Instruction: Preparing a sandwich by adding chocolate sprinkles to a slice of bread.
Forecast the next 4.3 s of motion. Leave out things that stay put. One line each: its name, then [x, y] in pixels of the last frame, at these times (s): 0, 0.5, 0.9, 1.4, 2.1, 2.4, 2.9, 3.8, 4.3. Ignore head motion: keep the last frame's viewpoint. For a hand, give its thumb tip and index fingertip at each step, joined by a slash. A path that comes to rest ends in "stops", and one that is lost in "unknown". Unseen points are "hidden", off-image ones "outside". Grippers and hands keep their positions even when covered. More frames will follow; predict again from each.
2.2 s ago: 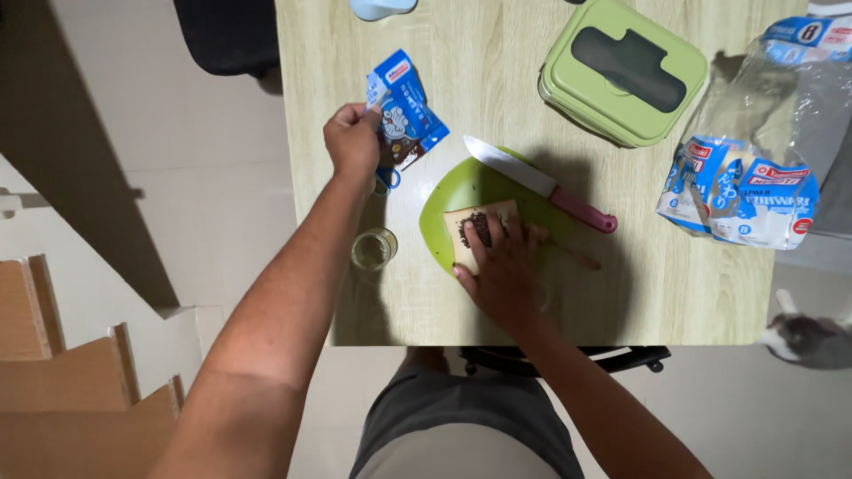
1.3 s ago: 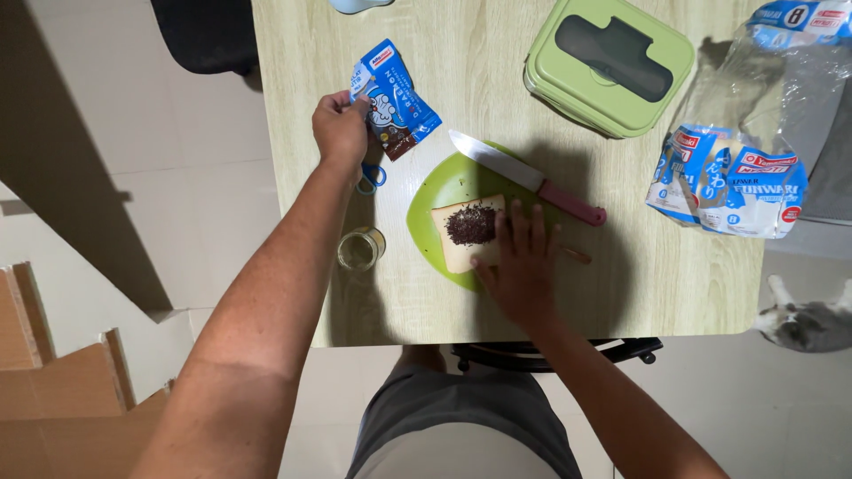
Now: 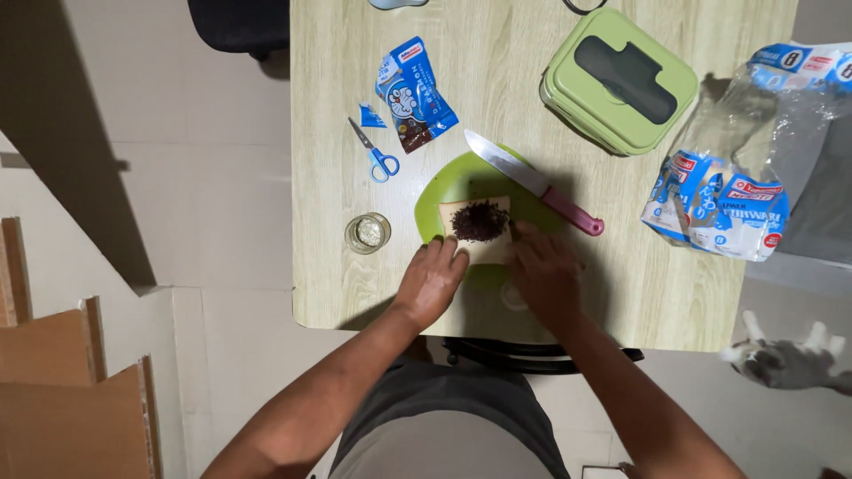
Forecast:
slice of bread with sprinkles: [477, 230] [477, 229] [476, 229] [477, 226] [477, 215] [477, 212] [484, 208] [476, 215] [480, 215]
left hand: [451, 273]/[461, 256] [451, 269]/[458, 255] [446, 267]/[456, 255] [458, 260]/[457, 249] [467, 232]/[451, 225] [463, 219]/[448, 212] [469, 247]/[475, 206] [467, 262]/[470, 212] [464, 262]/[472, 207]
right hand: [509, 259]/[513, 250] [506, 270]/[511, 252] [512, 264]/[507, 247] [505, 264]/[504, 245] [506, 225]/[510, 212] [500, 210]/[504, 199] [496, 199]/[508, 198] [471, 258]/[487, 209] [485, 249]/[495, 203]

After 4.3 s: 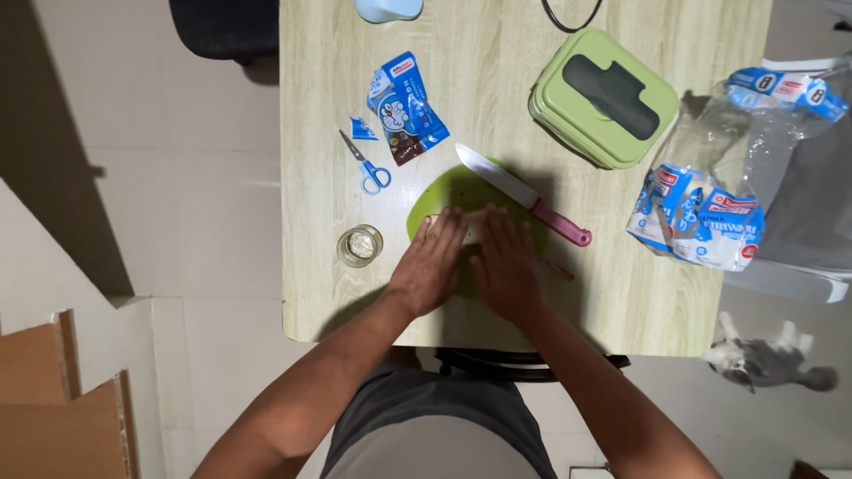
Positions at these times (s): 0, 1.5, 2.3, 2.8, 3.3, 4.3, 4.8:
slice of bread with sprinkles: [470, 229] [448, 234] [448, 234] [448, 234] [456, 233] [470, 227] [472, 227]
small glass jar: [359, 245] [360, 244] [380, 241] [393, 244] [383, 240] [364, 223] [364, 223]
yellow jar lid: hidden [373, 240] [384, 247] [389, 248] [380, 238] [358, 225] [358, 225]
left hand: [454, 273]/[462, 220] [386, 258]/[333, 215] [387, 263]/[372, 228] [394, 253]/[384, 230] [393, 253]/[365, 213] [454, 270]/[462, 223] [454, 270]/[463, 224]
right hand: [474, 261]/[484, 216] [374, 263]/[394, 245] [387, 266]/[386, 220] [380, 266]/[397, 224] [462, 274]/[469, 233] [479, 260]/[486, 216] [545, 224]/[544, 203]

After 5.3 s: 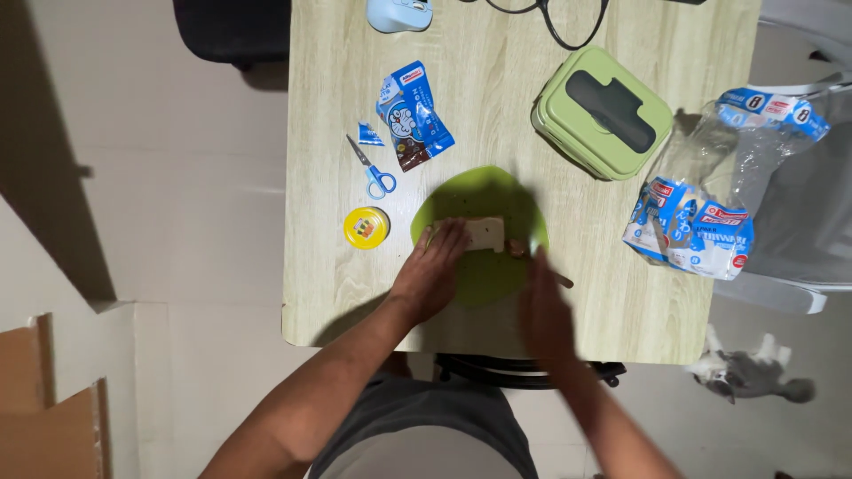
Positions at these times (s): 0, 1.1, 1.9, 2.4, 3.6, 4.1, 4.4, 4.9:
knife with pink handle: [537, 259] [473, 273] [472, 268] [470, 271] [477, 305] [556, 307] [558, 236] [539, 220]
left hand: [446, 272]/[464, 232] [452, 253]/[464, 223] [452, 252]/[461, 223] [452, 251]/[461, 220] [449, 247]/[463, 218] [467, 265]/[469, 253] [502, 303]/[499, 245] [507, 283]/[499, 233]
right hand: [529, 281]/[540, 251] [465, 324]/[477, 285] [462, 320]/[476, 280] [462, 322]/[475, 281] [473, 366]/[483, 318] [558, 354]/[575, 322] [570, 270]/[574, 247] [553, 263]/[559, 229]

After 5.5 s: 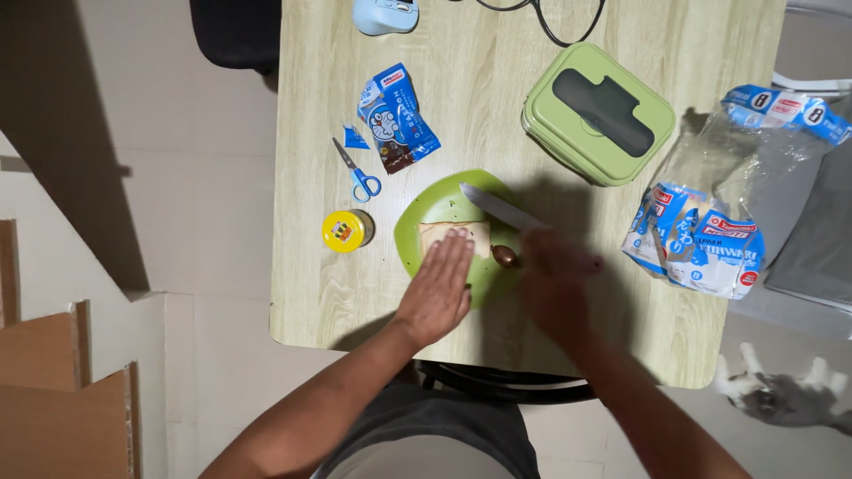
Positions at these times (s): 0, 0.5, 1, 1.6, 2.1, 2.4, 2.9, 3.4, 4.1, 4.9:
left hand: [470, 289]/[468, 239] [447, 285]/[446, 236] [446, 288]/[444, 234] [456, 273]/[452, 238] [450, 298]/[458, 293] [430, 305]/[430, 300] [488, 300]/[476, 310] [482, 304]/[489, 317] [443, 219]/[439, 228] [396, 115]/[386, 120]
right hand: [524, 276]/[532, 235] [457, 279]/[464, 231] [517, 255]/[536, 215] [481, 280]/[509, 230] [482, 254]/[489, 249] [480, 291]/[485, 273] [528, 253]/[546, 240] [519, 240]/[544, 227] [505, 227]/[502, 227] [520, 264]/[526, 249]

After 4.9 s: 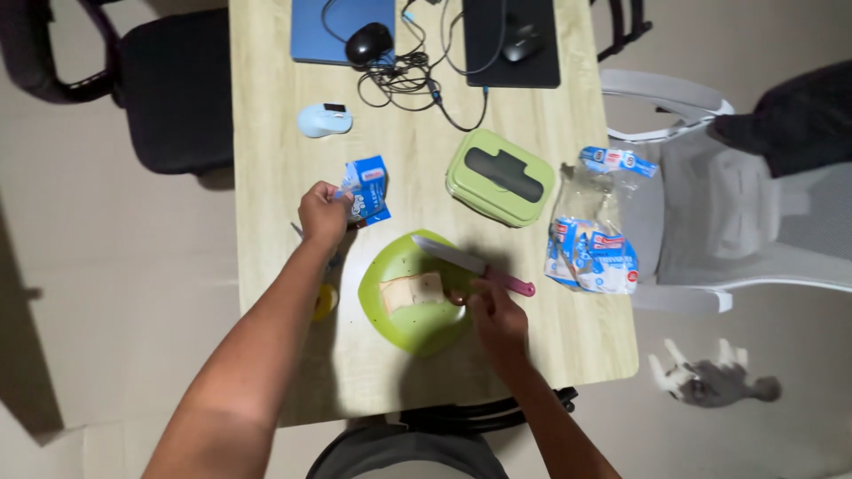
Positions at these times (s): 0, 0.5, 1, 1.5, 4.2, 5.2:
blue chocolate sprinkles pouch: [365, 192] [441, 289] [426, 378] outside outside outside
left hand: [352, 195]/[344, 200] [422, 282]/[417, 272] [411, 357]/[429, 356] [549, 446]/[564, 454] outside outside
right hand: [476, 297]/[478, 284] [455, 281]/[445, 262] [455, 361]/[450, 338] outside unknown

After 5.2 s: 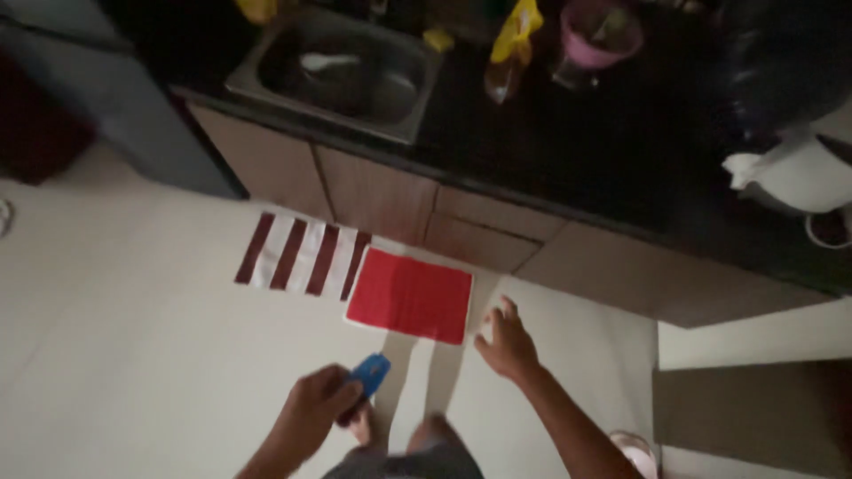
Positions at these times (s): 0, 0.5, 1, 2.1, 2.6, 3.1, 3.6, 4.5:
blue chocolate sprinkles pouch: [362, 386] [406, 275] [463, 240] [449, 240] [422, 254] [411, 260] [417, 241] [440, 202]
wooden kitchen drawer: [497, 214] [497, 225] [503, 232] [492, 247] stops
left hand: [357, 387]/[359, 401] [400, 276]/[402, 286] [460, 243]/[454, 246] [443, 240]/[442, 251] [419, 256]/[420, 263] [409, 261]/[411, 270] [415, 244]/[413, 254] [436, 213]/[429, 202]
right hand: [479, 340]/[490, 323] [493, 247]/[497, 237] [496, 244]/[500, 230] [488, 229]/[493, 234] [480, 230]/[498, 234] [487, 232]/[501, 231] [490, 229]/[496, 231] [447, 205]/[449, 191]

